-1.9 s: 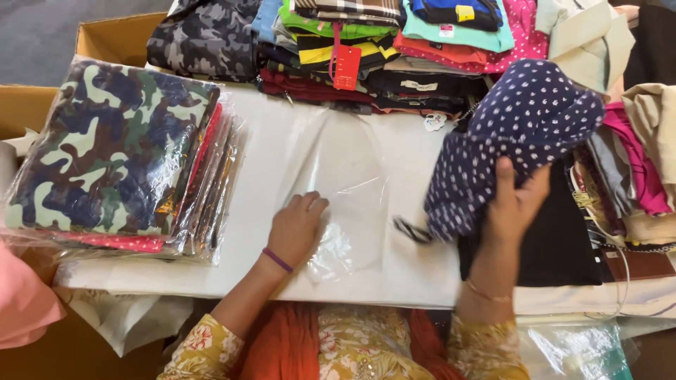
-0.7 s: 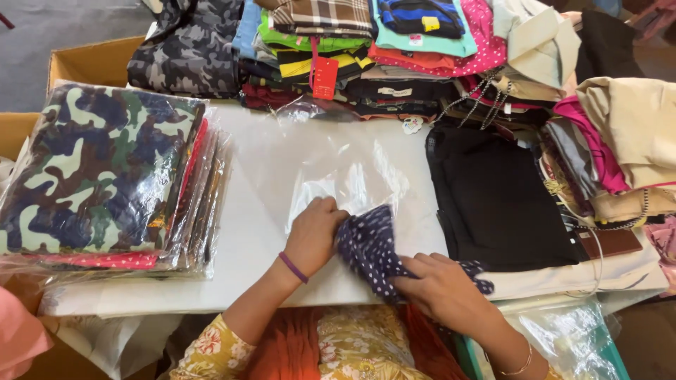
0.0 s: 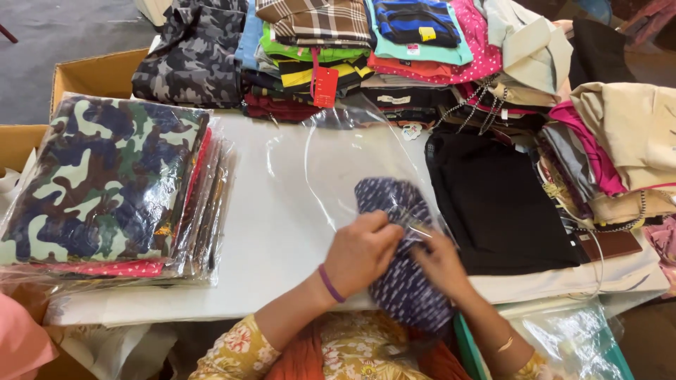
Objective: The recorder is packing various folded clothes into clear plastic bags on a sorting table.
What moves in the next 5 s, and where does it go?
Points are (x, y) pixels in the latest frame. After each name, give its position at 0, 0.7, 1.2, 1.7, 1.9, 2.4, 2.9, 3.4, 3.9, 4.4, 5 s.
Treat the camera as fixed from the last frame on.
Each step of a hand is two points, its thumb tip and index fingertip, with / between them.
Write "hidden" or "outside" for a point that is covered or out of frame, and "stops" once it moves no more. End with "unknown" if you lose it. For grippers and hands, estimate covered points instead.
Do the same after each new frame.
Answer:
navy polka-dot garment: (404, 253) (362, 202) (360, 217) (373, 212) (366, 220) (378, 207) (375, 214) (370, 217) (353, 206) (330, 214) (331, 209)
clear plastic bag: (359, 174) (372, 209) (366, 226) (364, 212) (365, 217) (376, 205) (373, 208) (370, 212) (363, 207) (341, 217) (342, 212)
left hand: (397, 240)/(398, 235) (425, 272)/(432, 258) (307, 184)/(312, 180) (296, 177)/(303, 167) (297, 175)/(303, 166) (297, 176)/(300, 169) (293, 174)/(296, 173) (293, 173)/(290, 175) (288, 169)/(284, 171) stops
right hand: (408, 253)/(405, 239) (378, 222)/(373, 208) (373, 227)/(365, 217) (371, 219)/(357, 205) (357, 242)/(345, 228) (336, 225)/(334, 205) (338, 207)/(336, 205) (336, 219)/(334, 185) (320, 223)/(306, 193) (294, 228)/(289, 209) (329, 221)/(316, 201)

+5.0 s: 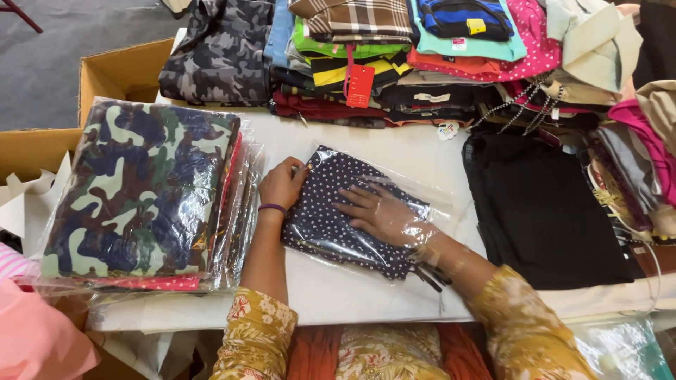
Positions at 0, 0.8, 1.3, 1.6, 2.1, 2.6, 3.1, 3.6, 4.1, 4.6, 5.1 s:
navy polka-dot garment: (354, 213) (348, 214) (330, 180) (330, 181) (339, 188) (371, 199) (368, 234) (362, 161) (356, 186) stops
clear plastic bag: (364, 216) (362, 217) (341, 191) (341, 192) (351, 196) (381, 203) (378, 212) (367, 177) (356, 191) stops
left hand: (306, 168)/(301, 169) (330, 182)/(304, 157) (320, 145)/(302, 113) (345, 199)/(340, 163) (343, 284)/(352, 233) (374, 287)/(376, 241) (328, 203)/(330, 192) (310, 214)/(329, 196) (312, 259)/(321, 247) (311, 239)/(316, 245) (310, 220)/(309, 214)
right hand: (351, 227)/(338, 204) (376, 280)/(358, 246) (370, 280)/(355, 246) (445, 240)/(439, 222) (450, 217)/(450, 202) (484, 186)/(479, 175) (454, 228)/(468, 141) (434, 215)/(421, 197) (422, 244)/(411, 242) (422, 218)/(420, 225) (423, 225)/(415, 219)

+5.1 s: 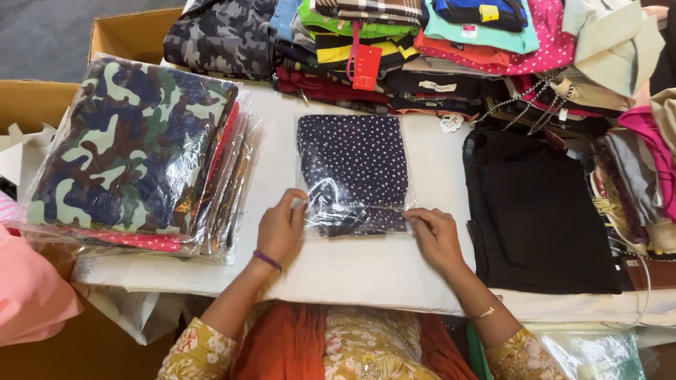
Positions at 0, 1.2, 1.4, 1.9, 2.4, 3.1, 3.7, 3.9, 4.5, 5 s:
navy polka-dot garment: (353, 174) (368, 137) (343, 163) (348, 173) (343, 177) (343, 177) (343, 177) (338, 180) (352, 180) (146, 76)
clear plastic bag: (353, 177) (368, 134) (340, 163) (343, 174) (338, 177) (338, 177) (338, 177) (335, 183) (348, 183) (134, 83)
left hand: (303, 205)/(303, 200) (319, 148)/(307, 126) (297, 157)/(288, 143) (298, 169)/(287, 155) (294, 159)/(272, 136) (322, 159)/(307, 133) (310, 156)/(289, 132) (297, 166)/(259, 145) (307, 176)/(292, 145) (89, 129)/(15, 95)
right hand: (416, 222)/(409, 215) (498, 205)/(515, 186) (454, 191)/(466, 172) (298, 236)/(296, 183) (287, 257)/(288, 212) (346, 175)/(361, 143) (346, 176)/(361, 143) (348, 176)/(362, 145) (411, 138)/(401, 133) (406, 144)/(402, 137)

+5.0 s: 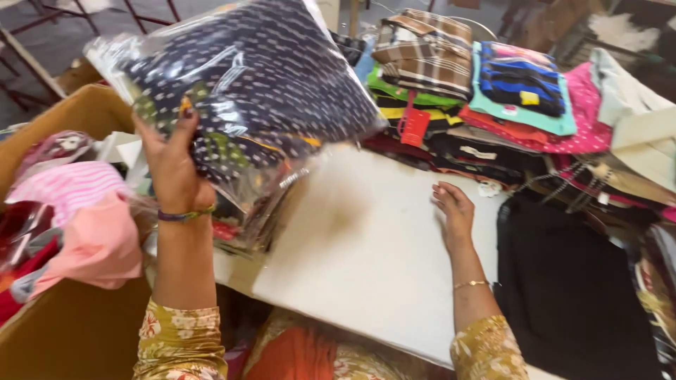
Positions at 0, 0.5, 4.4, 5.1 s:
navy polka-dot garment: (251, 90) (229, 140) (215, 160) (215, 160)
clear plastic bag: (243, 93) (222, 141) (214, 164) (214, 164)
clear plastic bag: hidden hidden (521, 231) (417, 211)
left hand: (201, 121)/(162, 91) (185, 160)/(154, 148) (417, 220)/(433, 202) (392, 201)/(381, 202)
right hand: (441, 189)/(439, 183) (435, 191)/(434, 183) (592, 233)/(582, 230) (399, 248)/(452, 192)

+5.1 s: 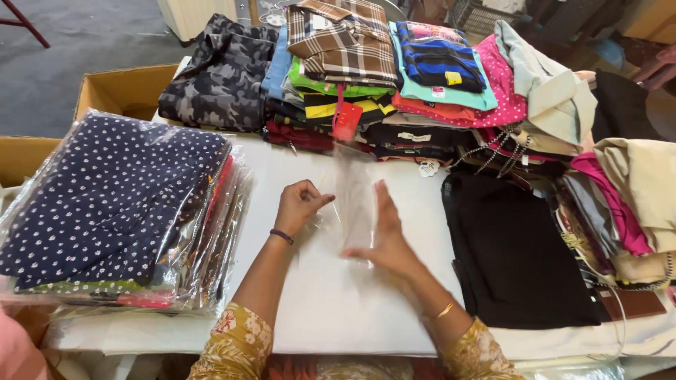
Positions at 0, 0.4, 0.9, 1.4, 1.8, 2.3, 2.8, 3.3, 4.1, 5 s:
clear plastic bag: (354, 203) (367, 189) (347, 201) (332, 235) (340, 277) stops
grey camouflage pants: (219, 78) (219, 78) (219, 78) (219, 78) (219, 78) (198, 73) (198, 72) (193, 73) (351, 114) (319, 215)
left hand: (328, 198)/(317, 202) (300, 190)/(306, 167) (321, 253)/(344, 232) (331, 292)/(337, 292) (280, 123)/(273, 114) (219, 96)/(216, 101) (216, 78)/(210, 81) (209, 75)/(205, 76) (357, 115)/(353, 91) (380, 228)/(353, 223)
right hand: (345, 250)/(384, 182) (422, 189)/(444, 158) (467, 175)/(455, 168) (361, 243)/(345, 222) (347, 219)/(350, 192) (341, 216)/(345, 190) (339, 219)/(343, 192) (339, 219)/(343, 193) (343, 221)/(343, 196) (407, 189)/(396, 193)

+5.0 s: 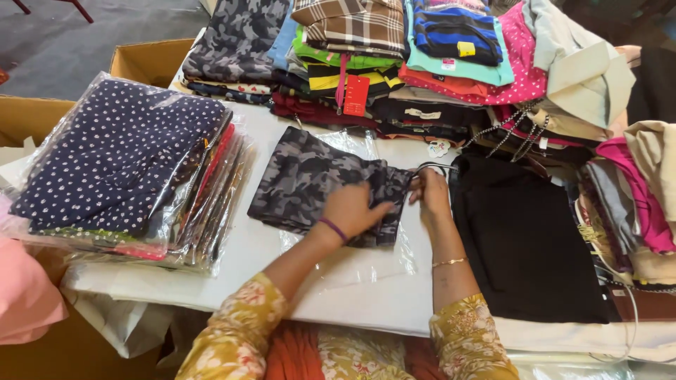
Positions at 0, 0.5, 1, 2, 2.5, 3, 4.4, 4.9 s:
grey camouflage pants: (327, 190) (324, 183) (335, 191) (327, 185) (320, 184) (320, 181) (366, 186) (377, 188)
left hand: (389, 206)/(363, 201) (260, 119)/(262, 94) (359, 149)/(377, 130) (344, 204)/(351, 199) (248, 144)/(257, 141) (269, 150)/(272, 142) (341, 190)/(331, 173) (370, 161)/(383, 143)
right hand: (423, 170)/(412, 174) (394, 183)/(403, 175) (426, 161)/(450, 144) (378, 190)/(382, 164) (380, 198)/(409, 177) (366, 199)/(391, 167) (468, 188)/(489, 169) (465, 186)/(487, 166)

